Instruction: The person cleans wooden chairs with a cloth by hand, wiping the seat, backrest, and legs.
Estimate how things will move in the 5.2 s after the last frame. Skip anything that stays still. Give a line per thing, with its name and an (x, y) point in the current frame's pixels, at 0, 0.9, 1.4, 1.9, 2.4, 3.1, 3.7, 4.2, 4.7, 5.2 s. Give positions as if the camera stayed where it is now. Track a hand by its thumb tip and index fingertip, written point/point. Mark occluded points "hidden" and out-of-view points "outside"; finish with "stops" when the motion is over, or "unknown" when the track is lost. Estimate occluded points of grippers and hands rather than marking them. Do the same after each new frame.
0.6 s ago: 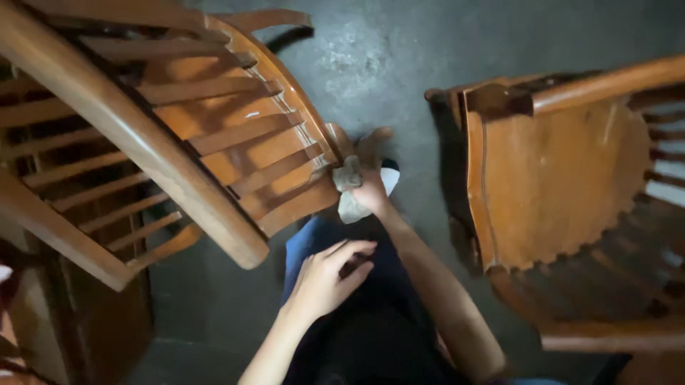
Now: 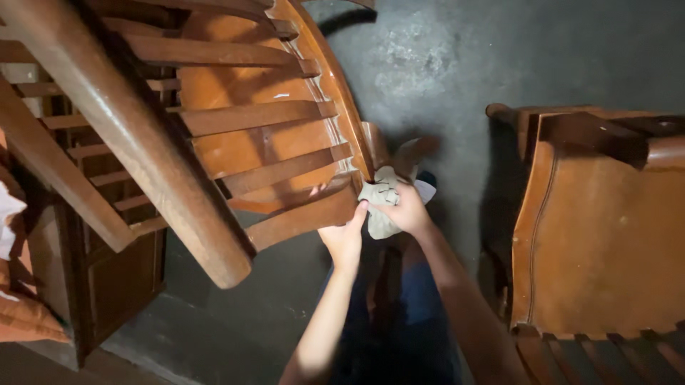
pale grey-green cloth: (381, 205) (371, 191) (379, 136) (382, 133) (387, 155) (411, 127) (408, 127) (397, 135) (394, 134) (398, 146)
left hand: (365, 206)/(329, 193) (304, 140)/(291, 140) (297, 141)/(296, 136) (295, 142)/(295, 138) (291, 140)/(292, 138) (291, 141)/(296, 138) (299, 135)/(300, 133) (301, 132)/(301, 131) (308, 135)/(309, 132) (305, 143)/(308, 142)
right hand: (372, 204)/(375, 185) (363, 193)/(366, 166) (359, 133)/(358, 119) (362, 118)/(363, 104) (385, 136)/(389, 133) (408, 113)/(409, 111) (406, 107)/(408, 104) (378, 129)/(376, 129) (384, 118)/(384, 119) (401, 130)/(398, 129)

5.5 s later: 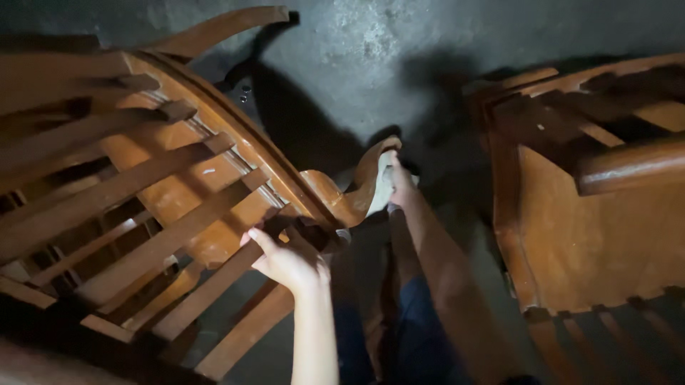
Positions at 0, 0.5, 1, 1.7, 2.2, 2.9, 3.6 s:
pale grey-green cloth: (382, 184) (364, 224) (368, 177) (382, 142) (369, 204) (356, 207) (367, 250)
left hand: (250, 234)/(256, 227) (237, 231)/(250, 221) (247, 219)/(258, 212) (240, 215)/(252, 212) (232, 218)/(243, 216) (222, 227)/(240, 216) (259, 236)/(269, 227)
right hand: (395, 152)/(383, 159) (369, 188)/(365, 190) (361, 154)/(360, 159) (386, 148)/(379, 126) (378, 191)/(373, 176) (365, 175)/(350, 178) (365, 240)/(358, 218)

